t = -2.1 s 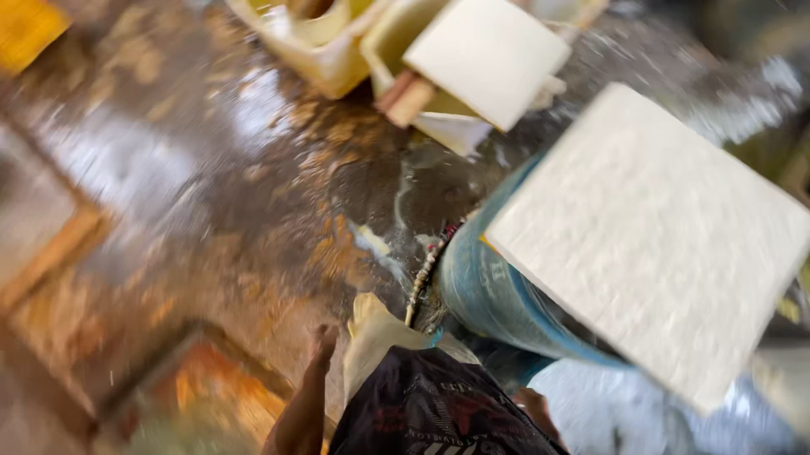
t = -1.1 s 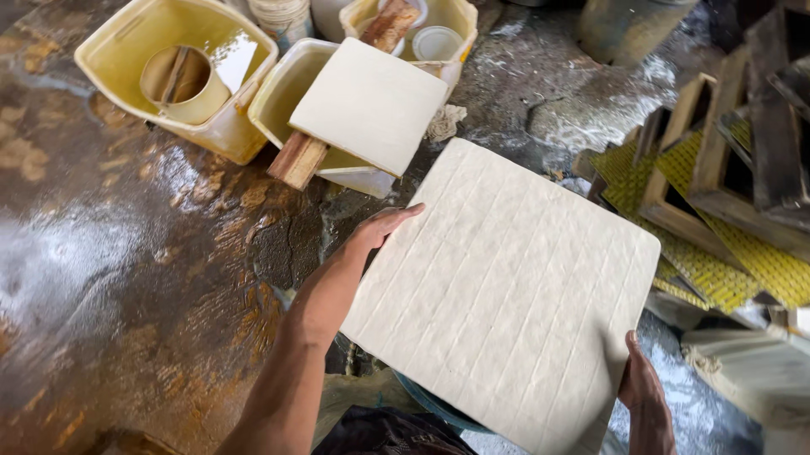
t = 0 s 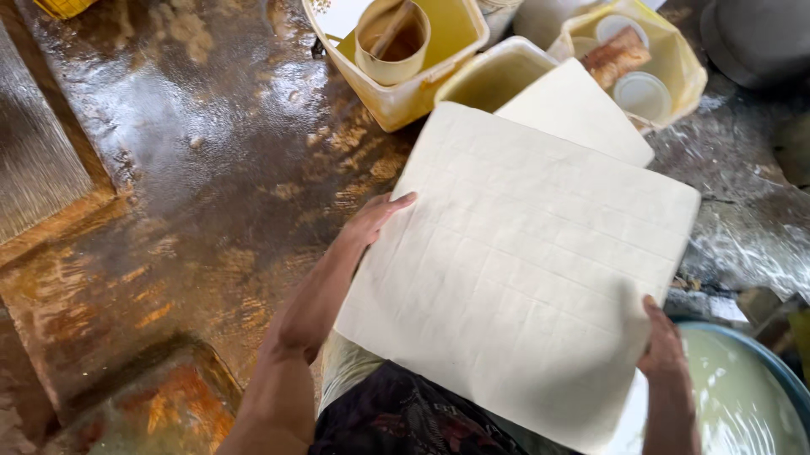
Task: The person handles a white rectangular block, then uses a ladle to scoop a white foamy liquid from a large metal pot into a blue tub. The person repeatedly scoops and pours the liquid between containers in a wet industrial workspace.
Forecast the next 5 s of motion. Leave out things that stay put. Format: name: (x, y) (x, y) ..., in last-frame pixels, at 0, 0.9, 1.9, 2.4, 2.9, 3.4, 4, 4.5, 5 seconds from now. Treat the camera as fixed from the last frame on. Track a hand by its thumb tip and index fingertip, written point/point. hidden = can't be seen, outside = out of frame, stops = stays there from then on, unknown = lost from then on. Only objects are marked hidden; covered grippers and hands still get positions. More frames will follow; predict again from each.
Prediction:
large white tofu slab: (516, 272) (372, 124) (431, 72) (432, 75) (419, 80) (419, 80) hidden hidden hidden
tall blue plastic barrel: (728, 394) (728, 394) (728, 394) (728, 394) (728, 394) (728, 394) outside outside hidden
left hand: (414, 196)/(397, 197) (297, 100)/(301, 124) (403, 5)/(385, 31) (402, 12)/(379, 29) (350, 91)/(325, 86) (372, 158)/(376, 132) (590, 235)/(608, 222) (784, 406)/outside outside
right hand: (649, 299)/(637, 299) (430, 80)/(428, 102) (487, 80)/(481, 108) (479, 74)/(493, 106) (440, 140)/(458, 150) (485, 248)/(503, 260) outside outside unknown

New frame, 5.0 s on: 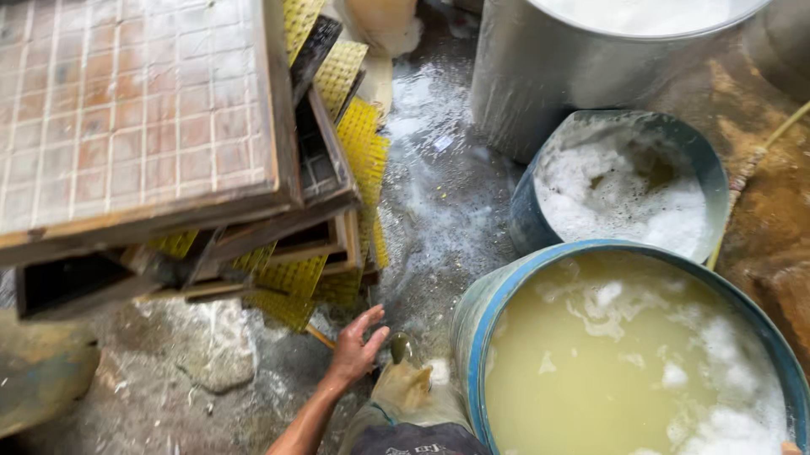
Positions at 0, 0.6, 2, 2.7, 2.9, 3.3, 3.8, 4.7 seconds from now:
left hand: (388, 328)/(381, 303) (436, 200)/(430, 179) outside outside outside outside outside outside

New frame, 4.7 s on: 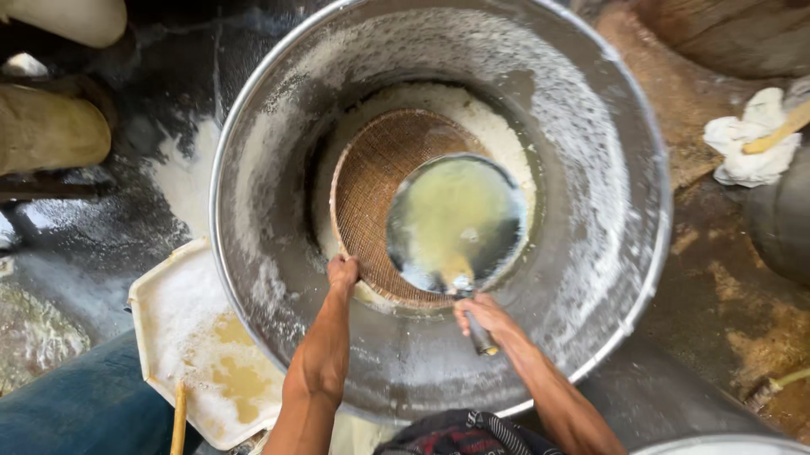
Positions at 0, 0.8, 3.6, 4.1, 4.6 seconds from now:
wide metal ladle: (456, 230) outside outside stops
round woven strainer basket: (408, 202) (456, 202) (447, 236) (447, 236) hidden
left hand: (361, 244)/(349, 247) (413, 244)/(404, 243) unknown
right hand: (451, 300)/(455, 310) outside outside outside outside

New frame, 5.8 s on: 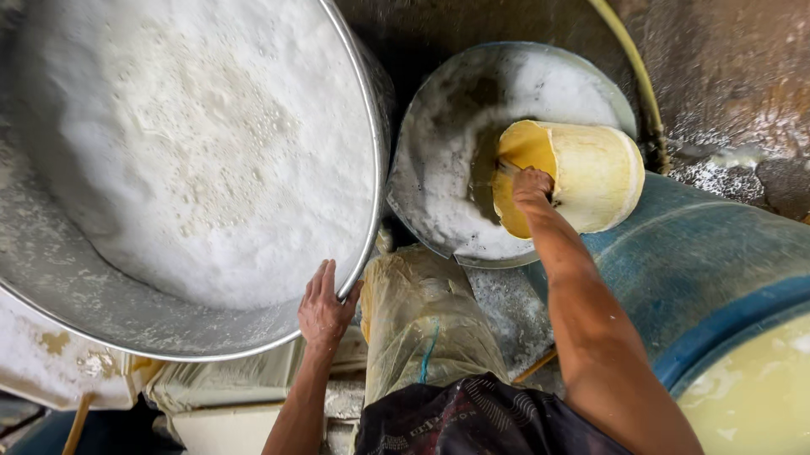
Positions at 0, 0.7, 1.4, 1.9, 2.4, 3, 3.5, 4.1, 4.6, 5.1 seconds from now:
yellow scoop bucket with wooden crossbar: (570, 178) (520, 187) (524, 212) (413, 259) (281, 245) (511, 182) (556, 149) (526, 170) (471, 193) (505, 200)
left hand: (359, 284)/(331, 261) (357, 305)/(331, 272) (356, 240)/(352, 214) (345, 215)/(372, 182) (301, 214)/(322, 183) (364, 200)/(357, 174) (389, 241)/(349, 220) (396, 269)/(353, 246) (397, 248)/(357, 227) (369, 221)/(350, 198)
right hand: (520, 179)/(526, 173) (475, 204)/(481, 195) (531, 234)/(546, 226) (381, 236)/(402, 176) (131, 219)/(156, 174) (537, 188)/(545, 129) (524, 173)/(531, 157) (479, 188)/(485, 181) (450, 196)/(470, 198) (534, 220)/(540, 197)

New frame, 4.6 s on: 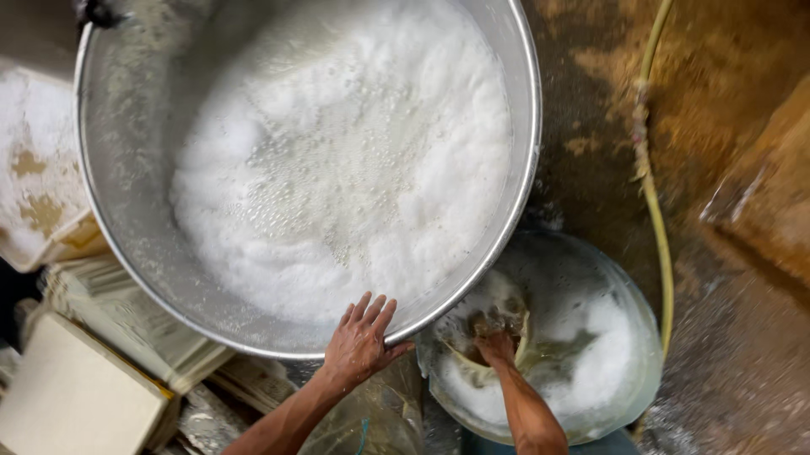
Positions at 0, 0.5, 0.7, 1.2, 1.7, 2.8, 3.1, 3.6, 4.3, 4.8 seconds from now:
wide metal ladle: (96, 13) (96, 13) (96, 13) (96, 13) (96, 13) (96, 13) (96, 13) (156, 29) (374, 26) outside
yellow scoop bucket with wooden crossbar: (487, 339) (532, 382) (560, 418) (471, 386) (407, 337) (454, 381) stops
left hand: (412, 349)/(390, 301) (416, 315)/(411, 281) (445, 311)/(472, 299) (413, 285)/(467, 299) (415, 265)/(478, 277) (202, 286)/(190, 277) (212, 249)/(182, 238) (229, 261)/(200, 247) (220, 276)/(187, 259) (218, 291)/(178, 277)
right hand: (468, 328)/(483, 342) (541, 420)/(556, 402) outside/(615, 433) (438, 269)/(484, 255) (249, 176)/(325, 159) (524, 232)/(537, 219) (240, 105)/(242, 78) (176, 16)/outside (423, 131)/(470, 65) (434, 63)/(458, 42)

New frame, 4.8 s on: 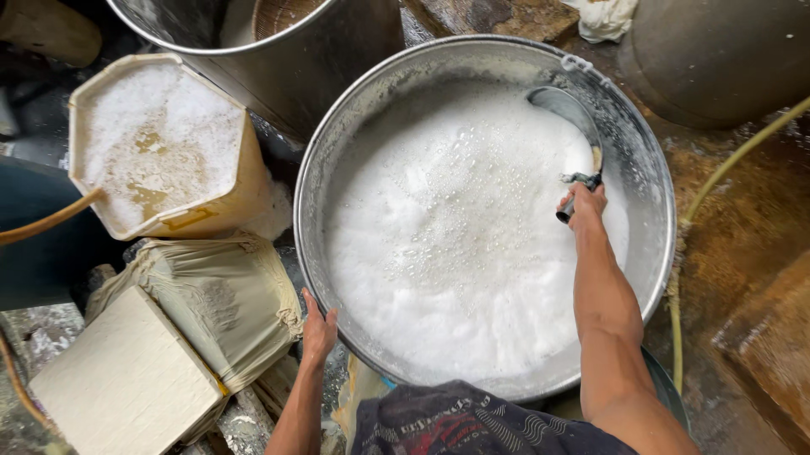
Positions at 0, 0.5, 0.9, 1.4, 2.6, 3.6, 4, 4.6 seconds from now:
wide metal ladle: (570, 133) (479, 100) (413, 135) (439, 187) (465, 161) (467, 217) (553, 251) (472, 171)
left hand: (333, 311)/(301, 289) (328, 318)/(295, 297) (324, 315)/(293, 294) (334, 291)/(299, 272) (332, 310)/(299, 288) (335, 295)/(299, 278) (343, 291)/(309, 273) (331, 308)/(301, 290)
right hand: (570, 186)/(589, 174) (489, 128)/(499, 119) (433, 151)/(441, 125) (459, 209)/(475, 172) (483, 196)/(487, 194) (493, 238)/(497, 205) (571, 290)/(582, 273) (480, 212)/(482, 215)

